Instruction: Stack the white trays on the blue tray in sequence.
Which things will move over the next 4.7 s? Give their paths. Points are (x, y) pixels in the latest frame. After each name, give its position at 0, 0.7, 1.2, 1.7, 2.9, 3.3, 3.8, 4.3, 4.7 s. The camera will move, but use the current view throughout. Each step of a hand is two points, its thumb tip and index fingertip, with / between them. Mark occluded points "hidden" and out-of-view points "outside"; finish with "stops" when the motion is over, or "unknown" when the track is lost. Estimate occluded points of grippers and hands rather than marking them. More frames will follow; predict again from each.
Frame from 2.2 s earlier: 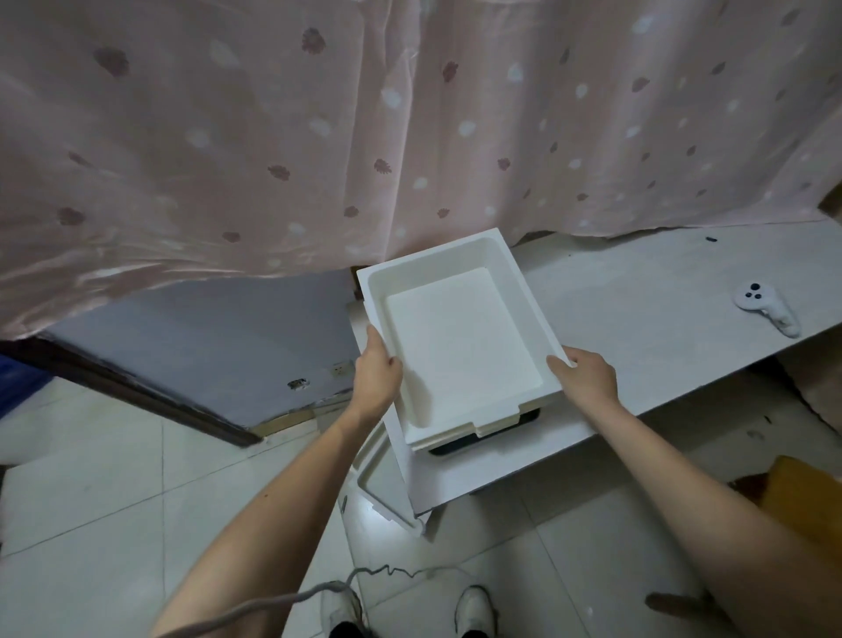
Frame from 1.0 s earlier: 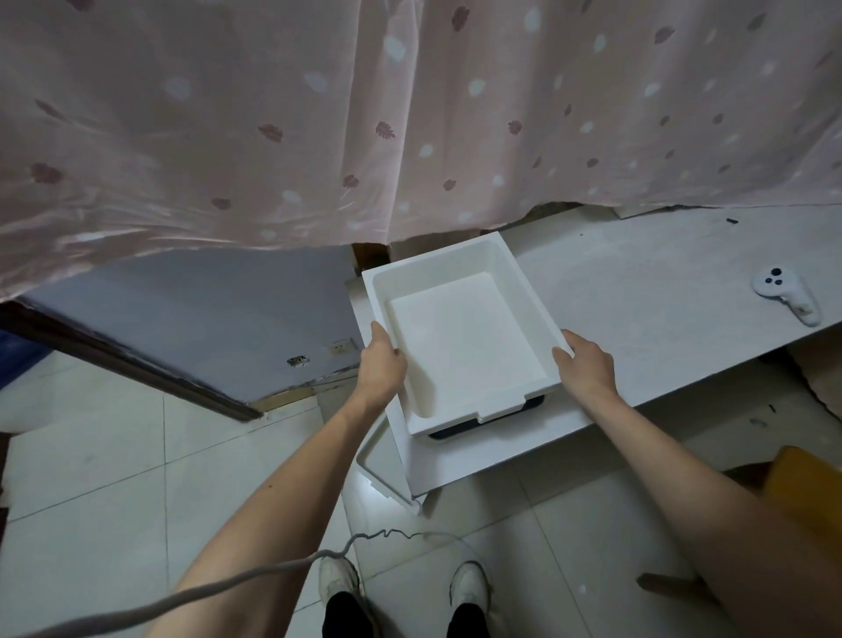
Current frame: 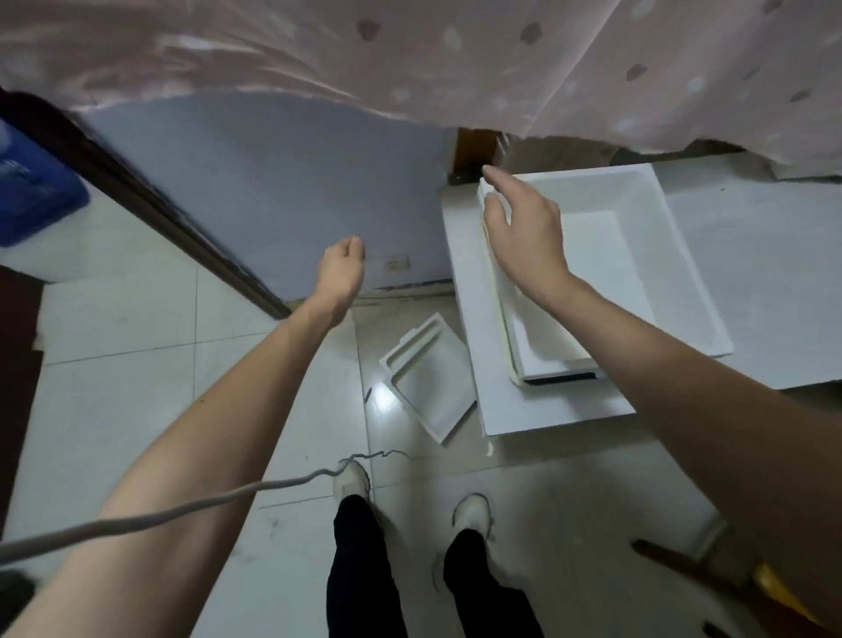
white plastic tray: (435, 381) (435, 381) (429, 383) (431, 382) (294, 298) (309, 288) (370, 270) (492, 244) (582, 249)
left hand: (359, 243)/(367, 258) (352, 307)/(359, 313) (408, 352)/(406, 350) (404, 359)/(411, 353) (228, 307)/(251, 281) (229, 308)/(255, 276) (272, 296)/(299, 253) (365, 265)/(391, 223) (446, 262)/(468, 223)
right hand: (495, 195)/(489, 167) (389, 331)/(390, 331) (449, 386)/(468, 381) (462, 406)/(467, 407) (386, 310)/(376, 291) (407, 297)/(411, 257) (489, 258)/(471, 238) (612, 236)/(581, 216) (695, 235)/(663, 218)

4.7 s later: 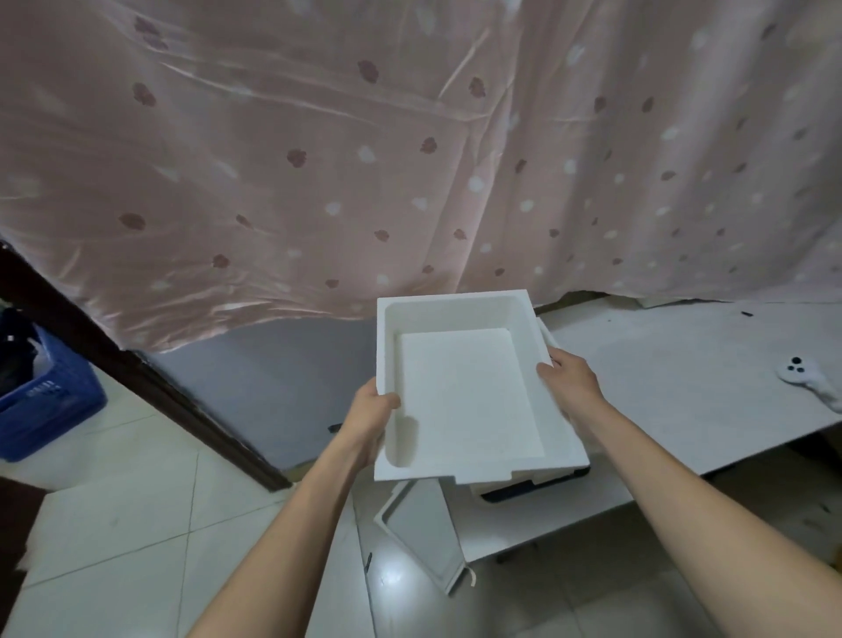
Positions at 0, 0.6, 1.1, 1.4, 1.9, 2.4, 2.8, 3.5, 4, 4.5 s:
white plastic tray: (471, 388) (499, 395) (500, 390) (499, 386) (510, 386) (516, 387) (522, 386) (513, 403) stops
left hand: (393, 409)/(406, 381) (425, 417)/(435, 387) (432, 411)/(439, 384) (433, 408)/(437, 383) (446, 405)/(451, 380) (455, 402)/(459, 379) (462, 405)/(468, 382) (459, 423)/(440, 396) (460, 426)/(442, 402) (448, 398)/(427, 392)
right hand: (546, 366)/(528, 358) (572, 373)/(553, 357) (567, 361)/(552, 350) (563, 354)/(549, 344) (575, 354)/(562, 345) (580, 353)/(569, 344) (586, 349)/(572, 343) (576, 364)/(569, 355) (574, 370)/(571, 360) (552, 365)/(559, 349)

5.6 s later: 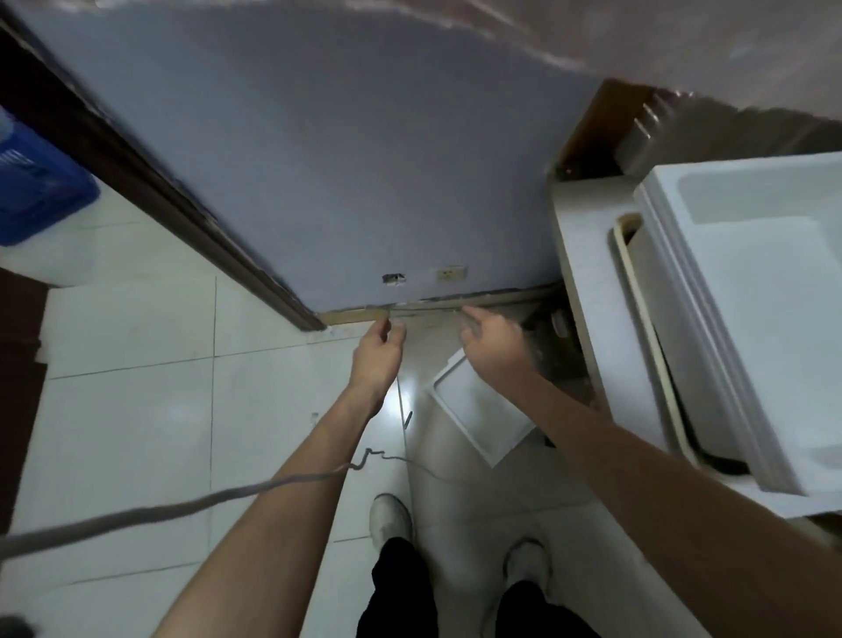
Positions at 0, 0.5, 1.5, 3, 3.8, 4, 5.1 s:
white plastic tray: (489, 401) (489, 401) (487, 398) (329, 418) outside outside outside
left hand: (400, 321)/(388, 315) (430, 347)/(418, 336) (439, 378)/(442, 374) (199, 502)/(215, 486) (566, 416)/(570, 390) (627, 358)/(604, 324) (769, 249)/(745, 297)
right hand: (469, 324)/(466, 305) (470, 375)/(477, 368) (527, 414)/(546, 414) (465, 348)/(459, 324) outside outside outside

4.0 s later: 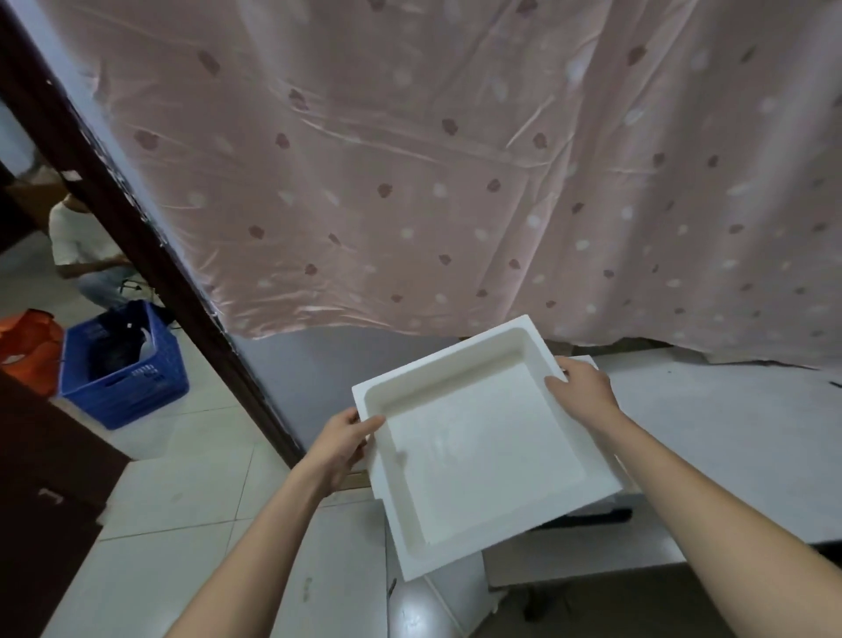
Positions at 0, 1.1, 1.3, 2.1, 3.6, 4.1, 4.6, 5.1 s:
white plastic tray: (482, 445) (506, 404) (501, 382) (547, 366) (559, 415) (555, 431) (554, 440) (568, 434)
left hand: (383, 420)/(387, 415) (419, 389)/(420, 403) (417, 383)/(426, 388) (476, 392)/(481, 395) (496, 426)/(503, 422) (494, 436)/(492, 423) (492, 438)/(485, 429) (469, 417)/(471, 416)
right hand: (556, 378)/(538, 370) (534, 305)/(525, 287) (560, 302)/(577, 264) (624, 343)/(636, 312) (637, 390)/(622, 391) (630, 397)/(623, 397) (626, 407)/(621, 408) (597, 386)/(602, 375)

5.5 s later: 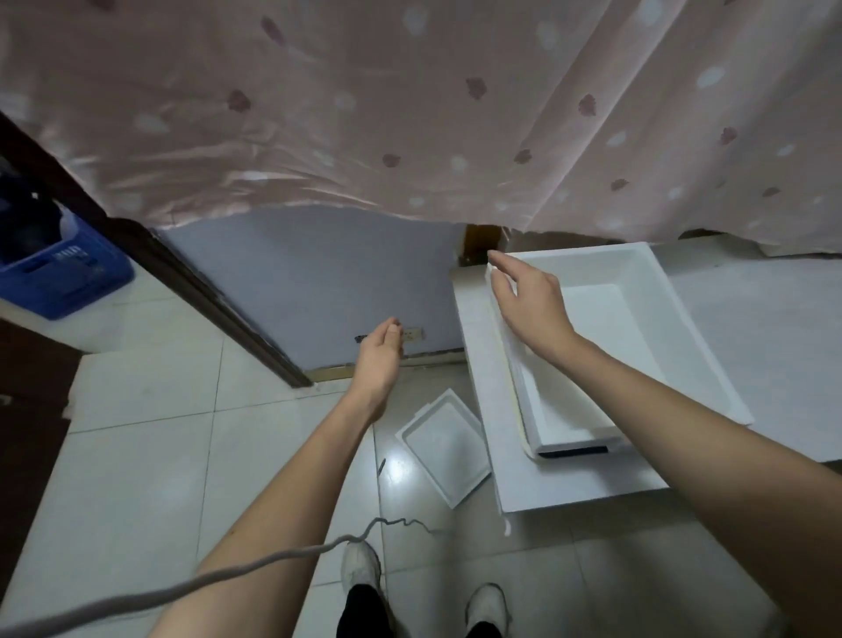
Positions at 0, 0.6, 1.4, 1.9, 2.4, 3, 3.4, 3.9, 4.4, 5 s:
white plastic tray: (449, 447) (449, 447) (451, 451) (446, 445) (366, 417) (218, 338) (292, 266) (558, 355) (667, 394) (638, 310)
left hand: (394, 328)/(394, 321) (304, 350)/(314, 355) (412, 396)/(412, 395) (412, 409)/(414, 408) (319, 386)/(324, 385) (115, 304)/(129, 300) (146, 250)/(177, 268) (379, 316)/(382, 306) (500, 324)/(479, 278) (485, 328)/(503, 321)
right hand: (499, 271)/(491, 252) (360, 354)/(372, 352) (473, 463)/(491, 461) (472, 472)/(478, 473) (404, 447)/(413, 445) (337, 350)/(330, 347) (463, 227)/(449, 220) (705, 255)/(674, 262) (766, 233)/(720, 228) (720, 237)/(804, 139)

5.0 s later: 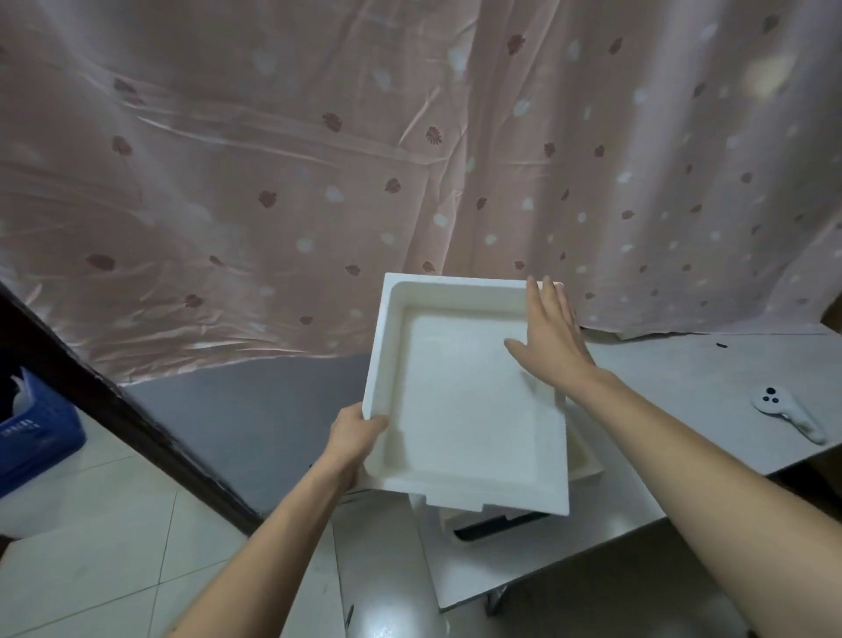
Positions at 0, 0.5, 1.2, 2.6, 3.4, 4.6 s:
white plastic tray: (467, 392) (482, 365) (497, 398) (494, 416) stops
left hand: (380, 424)/(393, 416) (420, 410)/(424, 405) (427, 428)/(431, 386) (432, 451)/(422, 418) (433, 448)/(434, 420) (434, 434)/(438, 425)
right hand: (512, 337)/(535, 278) (573, 372)/(562, 336) (581, 397)/(571, 372) (566, 399)/(552, 382) (577, 393)/(556, 385) (579, 393)/(576, 396)

